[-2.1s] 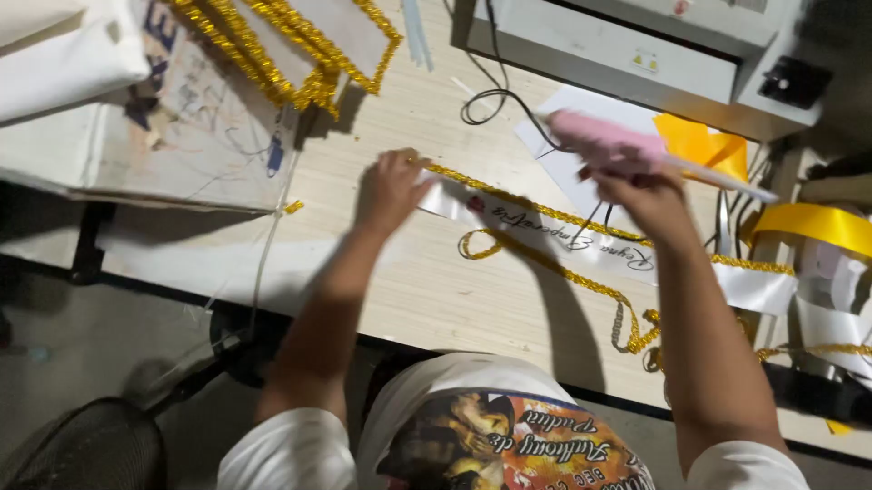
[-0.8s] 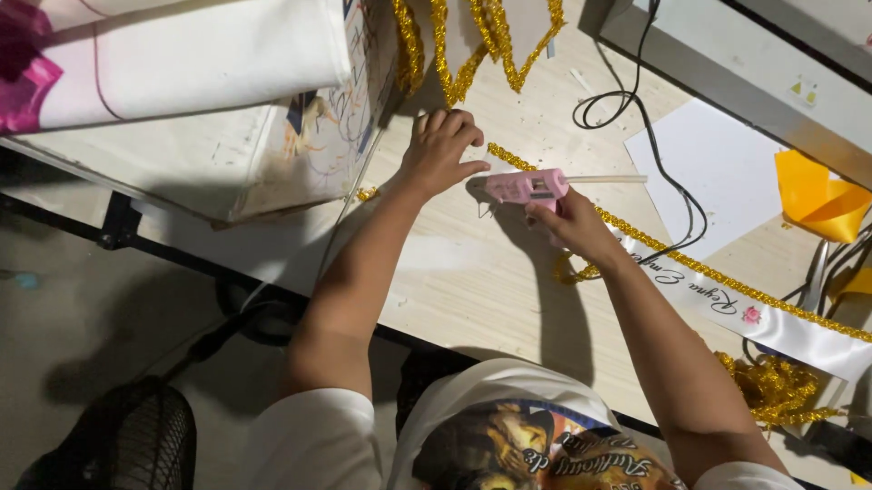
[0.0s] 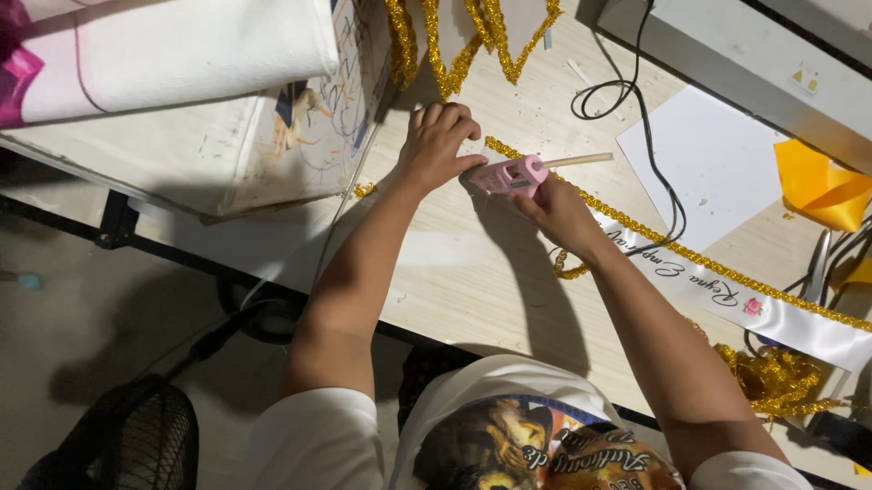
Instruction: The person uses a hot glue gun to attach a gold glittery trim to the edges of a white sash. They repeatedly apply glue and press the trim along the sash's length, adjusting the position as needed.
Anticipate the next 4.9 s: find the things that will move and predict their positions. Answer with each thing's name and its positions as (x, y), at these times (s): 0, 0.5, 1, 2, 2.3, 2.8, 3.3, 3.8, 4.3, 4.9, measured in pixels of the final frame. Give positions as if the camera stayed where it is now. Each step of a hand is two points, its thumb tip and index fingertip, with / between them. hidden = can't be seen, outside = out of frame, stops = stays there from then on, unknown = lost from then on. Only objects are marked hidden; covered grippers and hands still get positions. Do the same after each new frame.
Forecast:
pink hot glue gun: (512, 177) (527, 183) (542, 193) (565, 211) (563, 218) (722, 255) (775, 225) (776, 215) stops
long tangled gold glitter trim: (572, 271) (572, 271) (572, 271) (572, 271) (572, 271) (572, 271) (572, 271) (677, 318) (668, 314) (656, 294)
left hand: (482, 165)/(472, 138) (482, 165)/(470, 139) (482, 165)/(471, 138) (481, 164)/(470, 138) (479, 163)/(469, 137) (468, 151)/(465, 145) (572, 276)/(564, 250) (569, 286)/(572, 273) (512, 265)/(515, 246) (505, 244)/(510, 237)
right hand: (515, 199)/(529, 200) (529, 206)/(537, 205) (544, 216)/(553, 214) (566, 232)/(571, 228) (560, 238)/(569, 246) (701, 267)/(697, 264) (751, 236)/(755, 235) (736, 301)/(759, 294) (574, 263)/(571, 264) (551, 275)/(547, 258)

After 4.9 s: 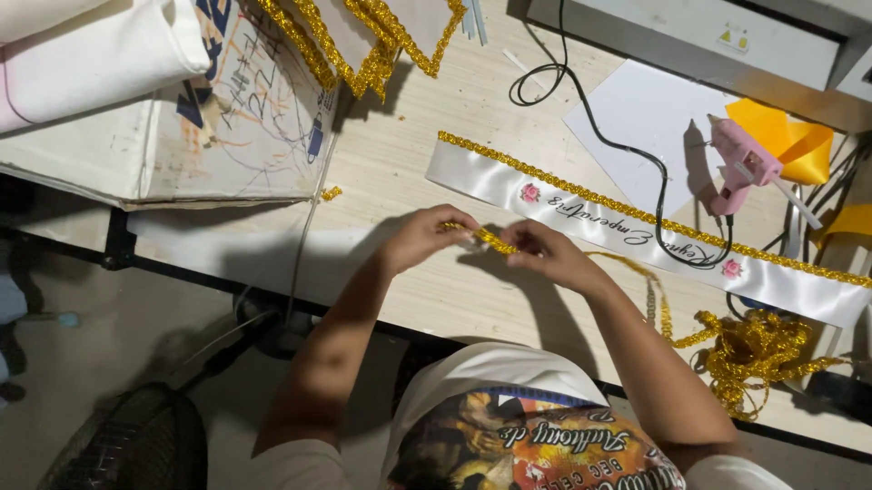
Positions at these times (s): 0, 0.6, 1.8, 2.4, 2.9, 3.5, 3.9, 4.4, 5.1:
long tangled gold glitter trim: (610, 256) (586, 256) (589, 240) (591, 244) (593, 245) (595, 244) stops
left hand: (466, 231)/(472, 223) (433, 205)/(432, 198) (429, 185)/(427, 179) (473, 222)/(469, 195) (468, 220)/(469, 195) (470, 223)/(476, 197) (470, 224)/(476, 199) (399, 188)/(403, 177) (421, 193)/(431, 179)
right hand: (510, 253)/(506, 238) (478, 224)/(479, 225) (500, 202)/(512, 202) (504, 203)/(513, 203) (505, 203)/(514, 201) (518, 217)/(517, 201) (497, 232)/(490, 204) stops

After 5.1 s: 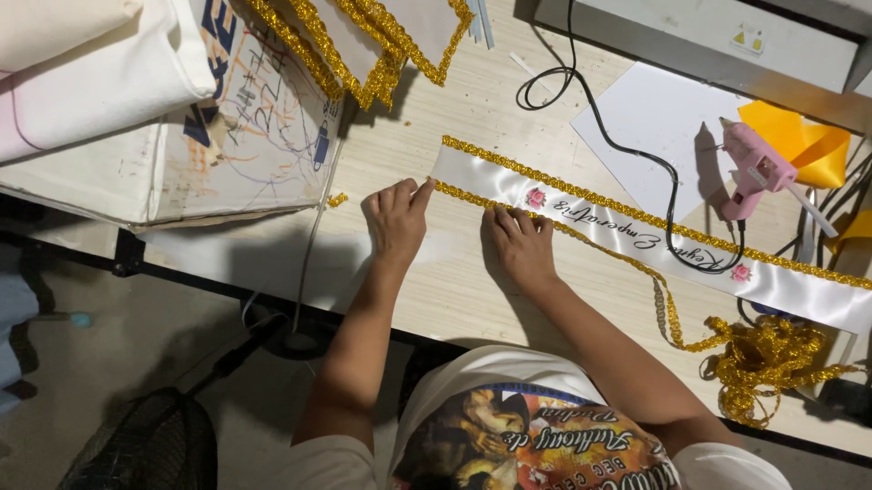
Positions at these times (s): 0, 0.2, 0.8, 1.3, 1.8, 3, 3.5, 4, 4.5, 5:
long tangled gold glitter trim: (599, 249) (596, 247) (597, 252) (596, 251) (596, 252) (593, 255) (593, 258) (596, 262) (585, 260) (564, 295)
left hand: (420, 195)/(430, 181) (417, 197)/(426, 183) (452, 220)/(453, 196) (419, 197)/(410, 176) (447, 223)/(441, 198) (426, 208)/(430, 190) (425, 205)/(429, 195) (414, 187)/(409, 182) (540, 258)/(527, 252) (448, 221)/(459, 227)
right hand: (502, 236)/(491, 208) (502, 238)/(490, 210) (490, 236)/(484, 203) (493, 233)/(484, 203) (503, 245)/(497, 212) (501, 250)/(500, 240) (492, 243)/(492, 233) (616, 283)/(618, 264) (589, 278)/(590, 267) (608, 302)/(616, 294)

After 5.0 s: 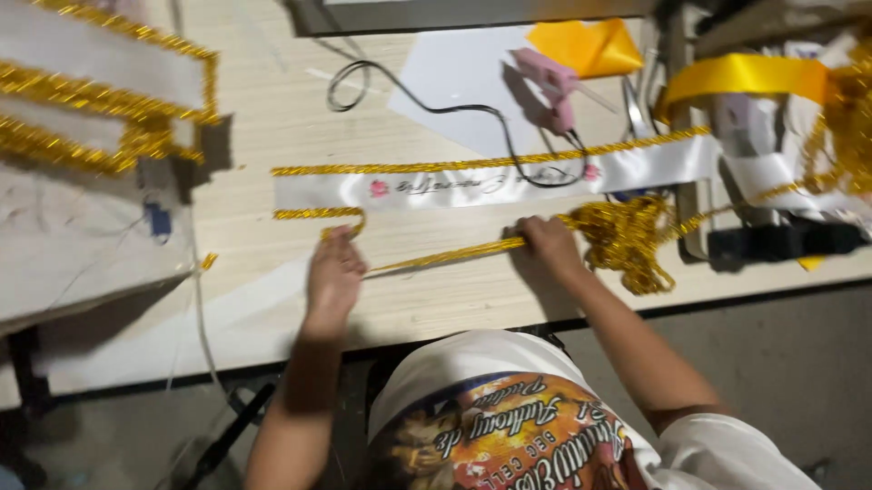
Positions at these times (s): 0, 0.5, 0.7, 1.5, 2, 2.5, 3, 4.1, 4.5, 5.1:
long tangled gold glitter trim: (470, 252) (498, 254) (510, 221) (574, 268) (568, 266) (568, 266) (601, 244) (486, 235) (484, 208) (466, 200)
left hand: (333, 233)/(347, 233) (326, 246)/(342, 252) (382, 271)/(355, 285) (574, 280)/(572, 273) (550, 295)/(552, 287) (546, 289)/(553, 288) (477, 267)/(482, 263) (362, 241)/(350, 242) (364, 226)/(363, 214) (357, 221)/(346, 211)
right hand: (516, 241)/(518, 230) (638, 228)/(641, 214) (636, 236)/(630, 223) (690, 241)/(684, 225) (692, 259)/(713, 215) (643, 246)/(633, 248) (800, 229)/(796, 229) (557, 207)/(553, 195) (510, 249)/(510, 242) (486, 212)/(491, 186)

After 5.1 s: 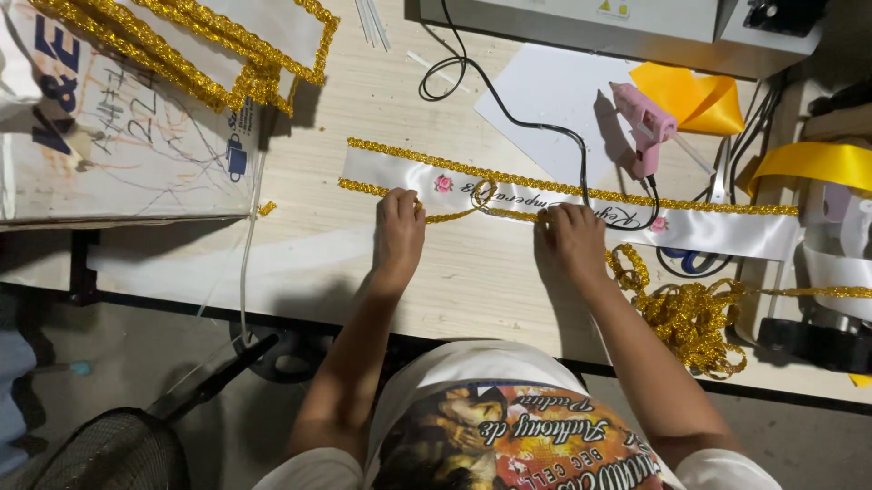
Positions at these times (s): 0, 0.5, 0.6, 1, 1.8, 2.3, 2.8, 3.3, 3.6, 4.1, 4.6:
pink hot glue gun: (647, 121) (647, 121) (647, 121) (647, 121) (647, 121) (652, 105) (680, 68) (529, 144) (464, 174) (448, 175) (444, 176)
long tangled gold glitter trim: (525, 215) (553, 226) (544, 258) (540, 257) (545, 277) (547, 277) (545, 273) (537, 238) stops
right hand: (544, 233)/(556, 209) (601, 249)/(594, 248) (617, 270)/(612, 270) (595, 300)/(604, 275) (664, 223)/(666, 217) (645, 126)/(651, 120) (668, 89)/(675, 77) (540, 160)/(534, 148) (477, 182)/(477, 173) (460, 188)/(469, 176) (456, 188)/(471, 176)

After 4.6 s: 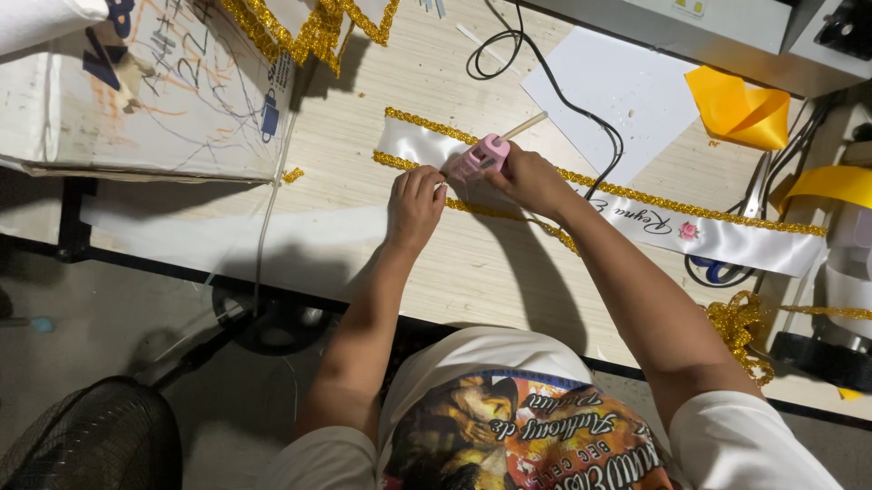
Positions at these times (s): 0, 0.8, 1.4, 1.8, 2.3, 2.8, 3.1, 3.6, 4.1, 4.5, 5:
pink hot glue gun: (481, 159) (501, 166) (536, 179) (559, 184) (579, 190) (599, 213) (736, 154) (709, 122) stops
long tangled gold glitter trim: (553, 231) (558, 232) (577, 247) (583, 249) (590, 253) (593, 255) (580, 248) (579, 247) (573, 243) (568, 252) (547, 241)
right hand: (485, 174)/(500, 164) (508, 179)/(517, 173) (543, 192)/(551, 187) (560, 197)/(572, 193) (580, 201)/(586, 197) (599, 223)/(603, 223) (710, 172)/(705, 166) (694, 147)/(703, 142) (472, 224)/(456, 200) (459, 227)/(458, 221) (517, 222)/(520, 213)

